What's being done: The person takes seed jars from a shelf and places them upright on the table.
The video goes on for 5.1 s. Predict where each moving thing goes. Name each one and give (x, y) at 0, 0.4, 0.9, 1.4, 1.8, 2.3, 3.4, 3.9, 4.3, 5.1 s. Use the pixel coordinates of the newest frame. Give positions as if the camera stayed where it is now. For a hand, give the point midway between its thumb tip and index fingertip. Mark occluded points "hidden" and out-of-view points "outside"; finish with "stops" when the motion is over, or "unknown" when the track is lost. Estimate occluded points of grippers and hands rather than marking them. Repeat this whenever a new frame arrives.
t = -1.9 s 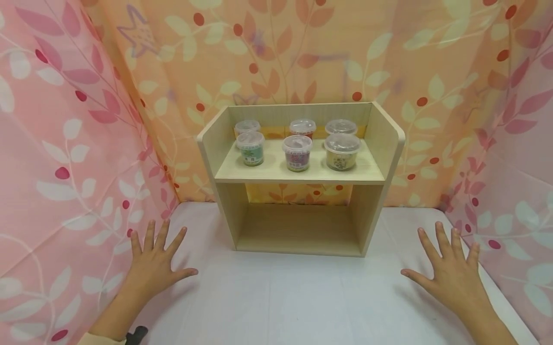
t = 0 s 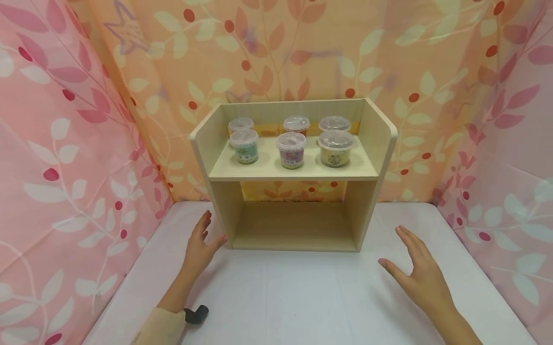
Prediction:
wide seed jar with yellow label: (335, 149) (335, 149) (335, 149) (335, 149) (335, 149) (335, 149) (335, 149) (335, 150) (340, 157) (344, 199)
left hand: (216, 224) (221, 222) (227, 225) (228, 227) stops
right hand: (390, 246) (384, 242) (376, 235) (367, 212) (359, 182) (348, 147) (338, 139) (339, 138) (343, 147) (348, 195)

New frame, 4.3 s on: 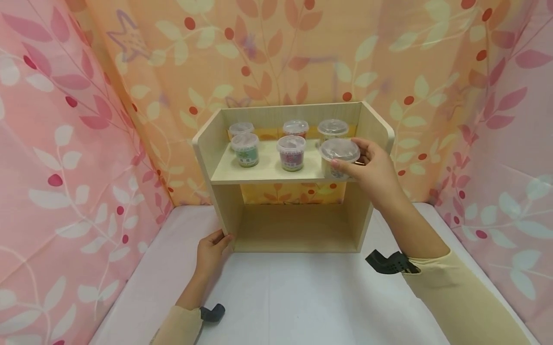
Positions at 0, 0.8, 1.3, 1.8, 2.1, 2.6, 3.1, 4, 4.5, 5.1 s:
wide seed jar with yellow label: (339, 158) (343, 199) (343, 227) (342, 236) (340, 241) (338, 249) (336, 255) stops
right hand: (342, 149) (348, 195) (345, 223) (344, 231) (341, 236) (338, 246) (336, 253) (335, 256) (337, 246) (348, 200)

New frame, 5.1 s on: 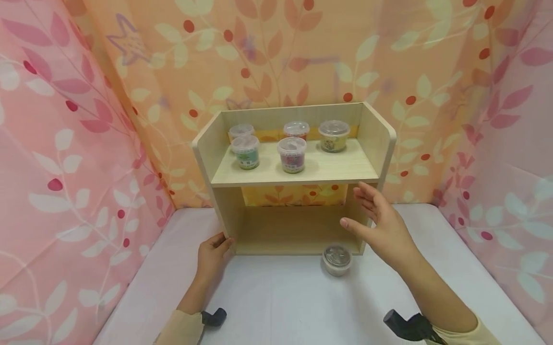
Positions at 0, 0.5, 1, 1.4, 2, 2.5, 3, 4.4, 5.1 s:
wide seed jar with yellow label: (334, 135) (334, 135) (334, 135) (334, 135) (333, 135) (332, 137) (335, 138) (343, 180) (349, 216)
right hand: (350, 202) (346, 153) (340, 130) (343, 123) (337, 125) (334, 125) (337, 126) (345, 172) (351, 210)

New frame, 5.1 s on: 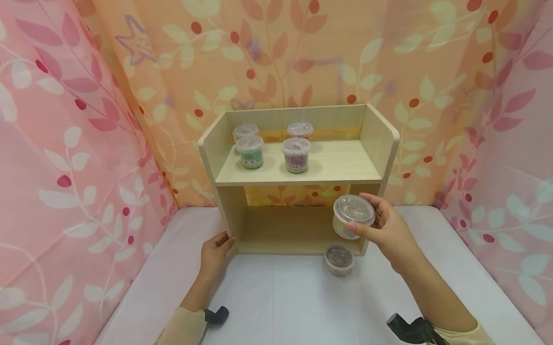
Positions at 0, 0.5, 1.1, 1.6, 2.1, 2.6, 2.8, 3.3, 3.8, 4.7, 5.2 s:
wide seed jar with yellow label: (353, 216) (350, 247) (348, 270) (349, 283) (350, 288) (348, 291) stops
right hand: (354, 210) (350, 242) (347, 267) (347, 280) (347, 287) (345, 289) (344, 290) (343, 290) (344, 291) (346, 284) (349, 238)

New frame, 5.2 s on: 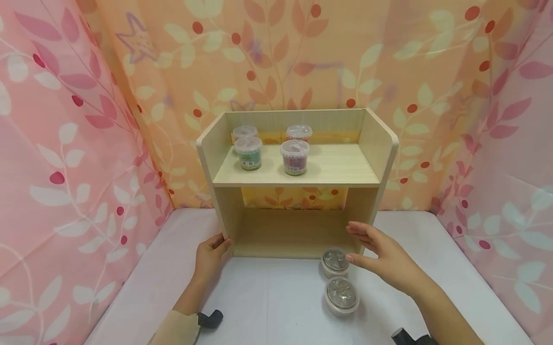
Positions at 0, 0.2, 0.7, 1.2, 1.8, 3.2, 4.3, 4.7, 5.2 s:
seed jar with purple label: (295, 157) (295, 157) (295, 157) (295, 157) (295, 157) (298, 197) (300, 241) (300, 248) (300, 254)
right hand: (347, 242) (344, 217) (322, 161) (300, 149) (292, 148) (298, 191) (298, 237) (298, 246) (298, 252)

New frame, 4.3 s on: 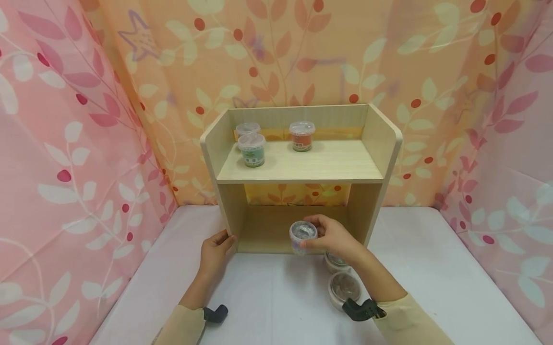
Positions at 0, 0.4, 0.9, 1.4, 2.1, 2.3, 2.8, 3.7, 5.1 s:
seed jar with purple label: (303, 238) (304, 245) (304, 250) (303, 253) stops
right hand: (302, 233) (302, 243) (302, 248) (301, 253) (301, 255) (303, 255) (306, 248) (303, 178) (305, 123)

